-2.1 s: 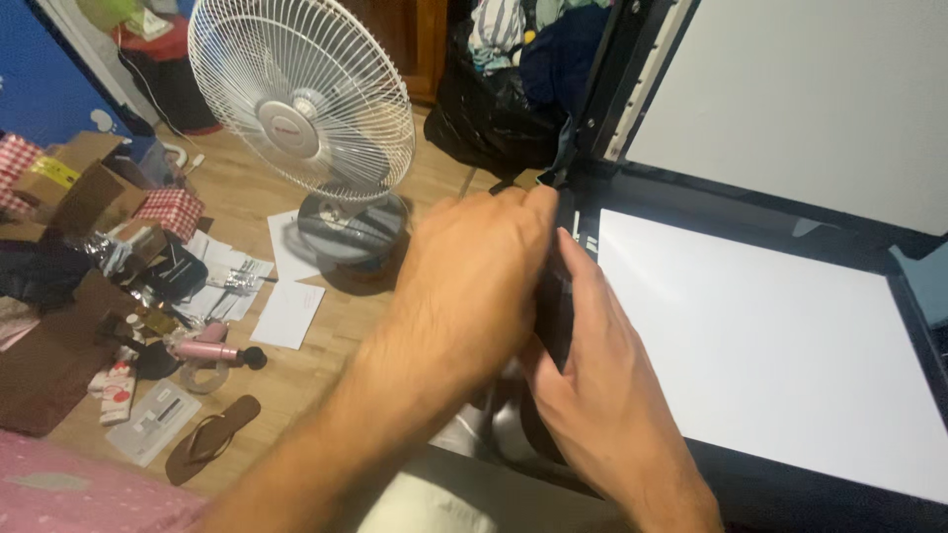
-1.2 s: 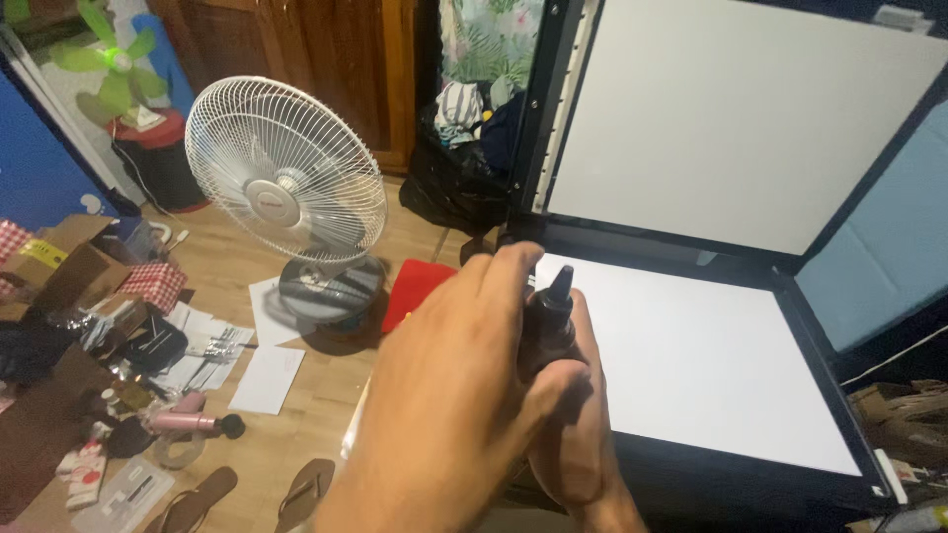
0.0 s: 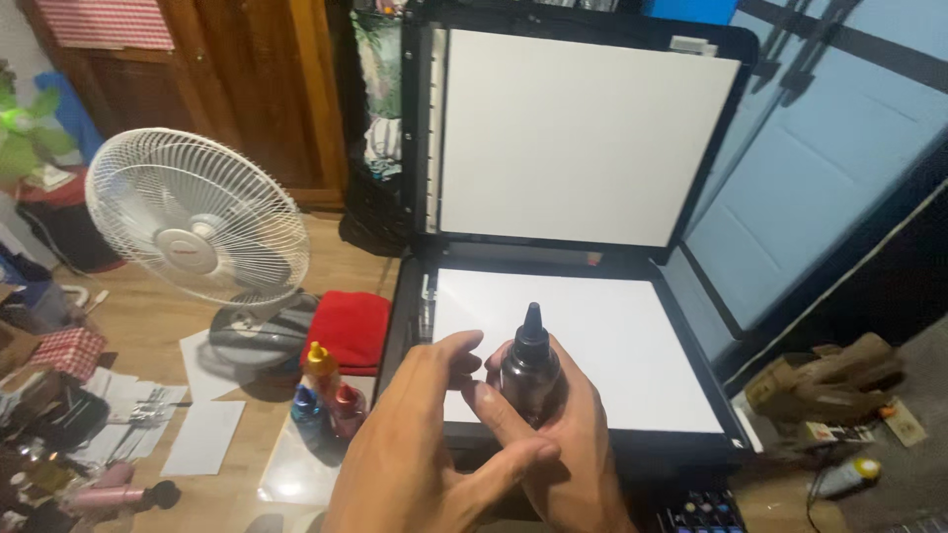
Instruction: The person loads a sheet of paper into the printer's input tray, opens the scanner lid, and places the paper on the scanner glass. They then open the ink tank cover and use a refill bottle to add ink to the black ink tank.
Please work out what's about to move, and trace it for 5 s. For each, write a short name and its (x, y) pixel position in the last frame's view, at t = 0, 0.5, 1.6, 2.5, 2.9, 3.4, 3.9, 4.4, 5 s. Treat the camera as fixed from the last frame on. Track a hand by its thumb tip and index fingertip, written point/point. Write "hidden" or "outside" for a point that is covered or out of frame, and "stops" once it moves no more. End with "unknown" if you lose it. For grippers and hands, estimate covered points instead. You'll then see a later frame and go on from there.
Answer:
black ink refill bottle: (530, 373) (643, 369) (761, 477) (738, 481) (740, 481) (747, 489) (737, 485) (727, 489) (724, 488)
left hand: (553, 451)/(472, 335) (669, 456)/(611, 339) (642, 516)/(664, 452) outside/(649, 480) outside/(657, 463) outside/(677, 468) outside/(675, 463) outside/(676, 470) outside/(666, 478)
right hand: (475, 386)/(492, 373) (600, 393)/(603, 359) (757, 505)/(751, 460) (765, 520)/(744, 462) (772, 526)/(734, 445) (784, 531)/(730, 457) (784, 525)/(720, 458) (772, 523)/(714, 463) (766, 526)/(711, 471)

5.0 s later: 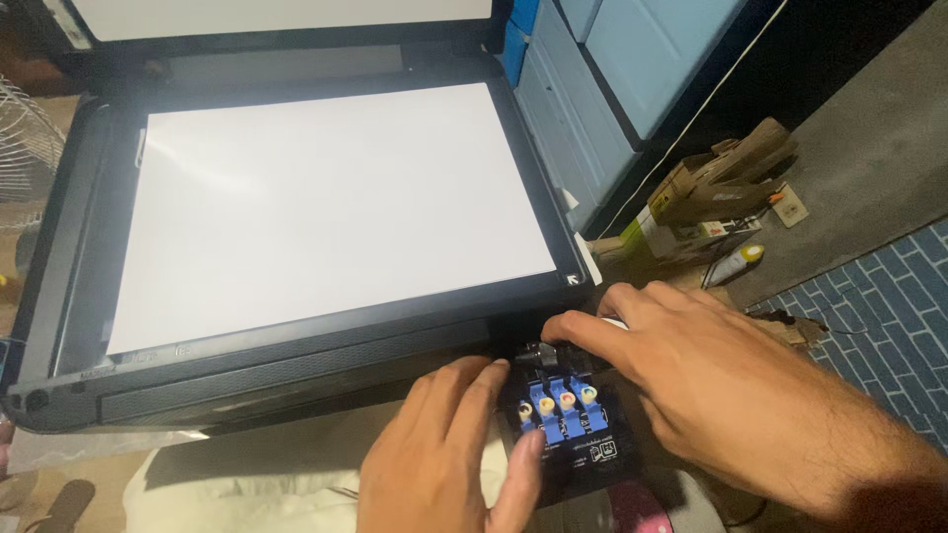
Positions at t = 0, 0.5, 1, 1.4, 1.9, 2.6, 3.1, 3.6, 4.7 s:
left hand: (534, 437)/(496, 364) (532, 421)/(493, 360) (535, 421)/(502, 362) (537, 420)/(503, 361) (533, 417)/(502, 363) (530, 413)/(501, 361) (546, 415)/(509, 353) (541, 418)/(505, 359) (524, 418)/(494, 362)
right hand: (617, 387)/(568, 335) (636, 376)/(570, 334) (629, 382)/(568, 337) (628, 380)/(563, 336) (626, 383)/(566, 339) (621, 387)/(564, 338) (622, 387)/(563, 341) (631, 388)/(560, 340) (625, 394)/(560, 341)

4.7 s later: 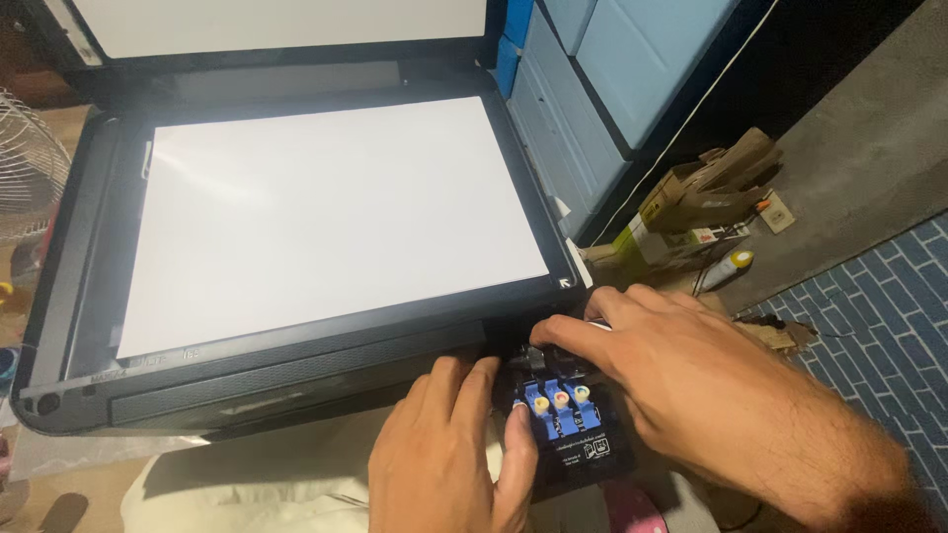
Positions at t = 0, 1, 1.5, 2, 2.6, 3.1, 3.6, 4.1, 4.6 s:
black ink refill bottle: (567, 357) (568, 356) (570, 356) (567, 353) (567, 370) (566, 352) (318, 271) outside outside
left hand: (517, 416)/(487, 362) (519, 414)/(490, 360) (520, 417)/(493, 361) (537, 417)/(502, 348) (540, 426)/(498, 341) (537, 400)/(422, 238) (323, 320)/(238, 208) outside outside
right hand: (616, 392)/(552, 341) (623, 397)/(561, 339) (622, 401)/(558, 335) (631, 380)/(565, 333) (603, 401)/(552, 341) (555, 392)/(533, 300) (362, 342)/(372, 206) outside outside

